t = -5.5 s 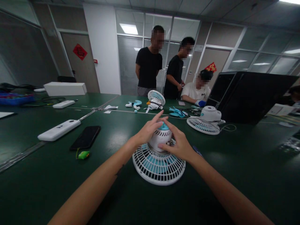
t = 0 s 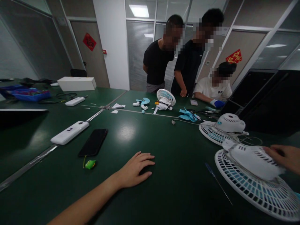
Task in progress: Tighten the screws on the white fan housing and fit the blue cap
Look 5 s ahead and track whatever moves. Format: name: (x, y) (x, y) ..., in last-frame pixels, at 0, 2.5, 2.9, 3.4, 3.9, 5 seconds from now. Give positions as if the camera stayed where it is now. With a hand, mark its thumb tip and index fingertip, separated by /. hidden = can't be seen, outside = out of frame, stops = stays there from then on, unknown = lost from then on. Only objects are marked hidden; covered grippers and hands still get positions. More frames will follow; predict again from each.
white fan with blue blades: hidden (239, 171) (170, 179) (166, 180) stops
round blue cap: hidden outside outside outside hidden (224, 177)
left hand: (149, 174)/(156, 165) (150, 172)/(155, 157) (143, 158)/(147, 145) (147, 160)/(152, 149) stops

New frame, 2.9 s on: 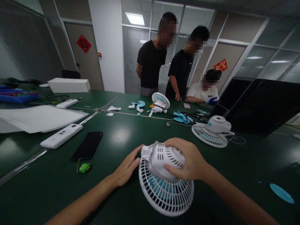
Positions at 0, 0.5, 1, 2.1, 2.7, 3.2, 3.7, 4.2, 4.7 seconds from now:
round blue cap: (282, 193) (282, 193) hidden (214, 174) (218, 176) stops
left hand: (140, 159)/(143, 146) (143, 160)/(149, 150) (143, 160)/(149, 151) (143, 161)/(148, 152) (142, 161)/(144, 146) (149, 177)/(152, 153) (147, 175)/(151, 154) (145, 178)/(151, 160) (145, 177)/(150, 160)
right hand: (166, 165)/(164, 146) (235, 151)/(236, 149) unknown

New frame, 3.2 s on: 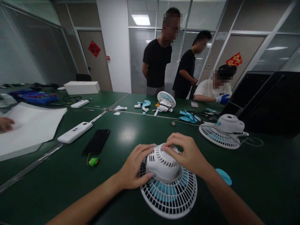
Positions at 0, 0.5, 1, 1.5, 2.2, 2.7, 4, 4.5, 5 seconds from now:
screwdriver with translucent purple-blue handle: (216, 182) (216, 182) (216, 182) (213, 179) (169, 125) (163, 132) (164, 136) (165, 136) (172, 135)
left hand: (152, 174)/(155, 150) (150, 172)/(154, 151) (148, 174)/(154, 157) (148, 173)/(153, 157) (148, 173)/(153, 156) (149, 173)/(153, 156) (148, 172)/(153, 156) (148, 172)/(153, 156) (154, 167)/(160, 149)
right hand: (163, 146)/(163, 149) (160, 152)/(159, 152) (196, 158)/(204, 164) (198, 162)/(205, 168) (179, 121)/(186, 103) (167, 133)/(171, 116) (167, 135)/(168, 121) stops

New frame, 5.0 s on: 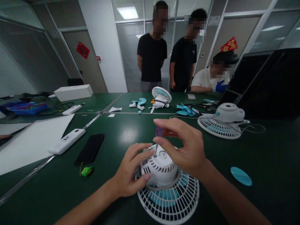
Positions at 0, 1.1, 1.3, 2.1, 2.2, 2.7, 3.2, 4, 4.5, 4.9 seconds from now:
white fan with blue blades: (165, 181) (157, 170) (158, 168) (161, 171) (161, 172) (161, 173) (162, 173) (159, 176) (160, 178) (160, 179)
round blue cap: (241, 176) (241, 176) (241, 176) (241, 176) (241, 176) (240, 175) (221, 152) (155, 151) (155, 155) (157, 155)
screwdriver with translucent purple-blue handle: (157, 139) (156, 146) (168, 148) (201, 181) (206, 187) stops
left hand: (148, 173)/(152, 152) (158, 155)/(161, 151) (159, 152)/(163, 155) (157, 153)/(159, 157) (157, 153)/(159, 157) (158, 154)/(160, 157) (159, 159)/(162, 159) (160, 159)/(162, 140) (156, 162)/(159, 140) (159, 160)/(163, 144)
right hand: (154, 138)/(151, 124) (155, 145)/(139, 127) (159, 148)/(155, 131) (194, 153)/(194, 151) (202, 148)/(203, 142) (229, 167)/(226, 159) (220, 146)/(214, 142) (156, 158)/(154, 146) (154, 169)/(155, 154) (156, 167)/(154, 156)

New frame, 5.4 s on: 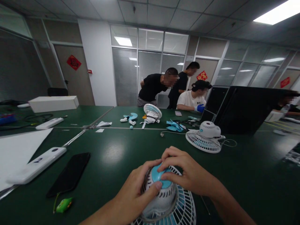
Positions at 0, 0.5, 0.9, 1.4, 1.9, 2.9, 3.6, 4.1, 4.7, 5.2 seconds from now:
round blue cap: (161, 177) (162, 176) (160, 175) (160, 176) (162, 176) (163, 172) (173, 181) (172, 177) (172, 183) (164, 174)
left hand: (159, 182)/(162, 163) (154, 178)/(161, 163) (155, 175)/(162, 161) (150, 177)/(155, 162) (153, 178)/(158, 162) (155, 177)/(160, 157) (169, 182)/(174, 168) (169, 180)/(176, 159) (160, 178)/(172, 168) (168, 184)/(169, 160)
right hand: (159, 176)/(157, 174) (161, 175)/(152, 168) (162, 179)/(151, 168) (159, 191)/(153, 177) (156, 188)/(156, 176) (165, 213)/(153, 156) (163, 219)/(154, 172) (162, 213)/(150, 170) (165, 223)/(150, 170) (163, 211)/(152, 168)

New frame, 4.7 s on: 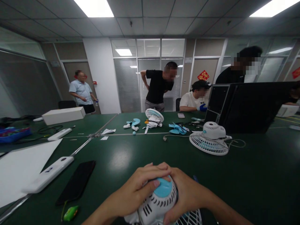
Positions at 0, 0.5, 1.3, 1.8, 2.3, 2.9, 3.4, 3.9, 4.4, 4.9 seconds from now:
white fan with blue blades: (162, 206) (161, 203) (160, 205) (160, 208) (161, 208) (162, 205) (160, 206) (160, 198) (153, 198) (153, 196)
round blue cap: (163, 187) (160, 179) (160, 180) (161, 185) (162, 186) (161, 182) (161, 184) (159, 180) (160, 181) (162, 187)
left hand: (158, 183)/(170, 172) (167, 189)/(167, 164) (171, 194)/(171, 166) (164, 191)/(173, 164) (160, 190)/(173, 165) (167, 188)/(171, 166) (161, 183)/(173, 165) (164, 190)/(169, 162) (146, 176)/(152, 162) (130, 170)/(142, 172)
right hand: outside/(150, 176) (164, 219)/(152, 174) (162, 224)/(150, 176) outside/(147, 175) outside/(147, 173) (164, 223)/(151, 177) (164, 222)/(152, 174) (163, 222)/(154, 164) (151, 214)/(149, 177) outside/(142, 182)

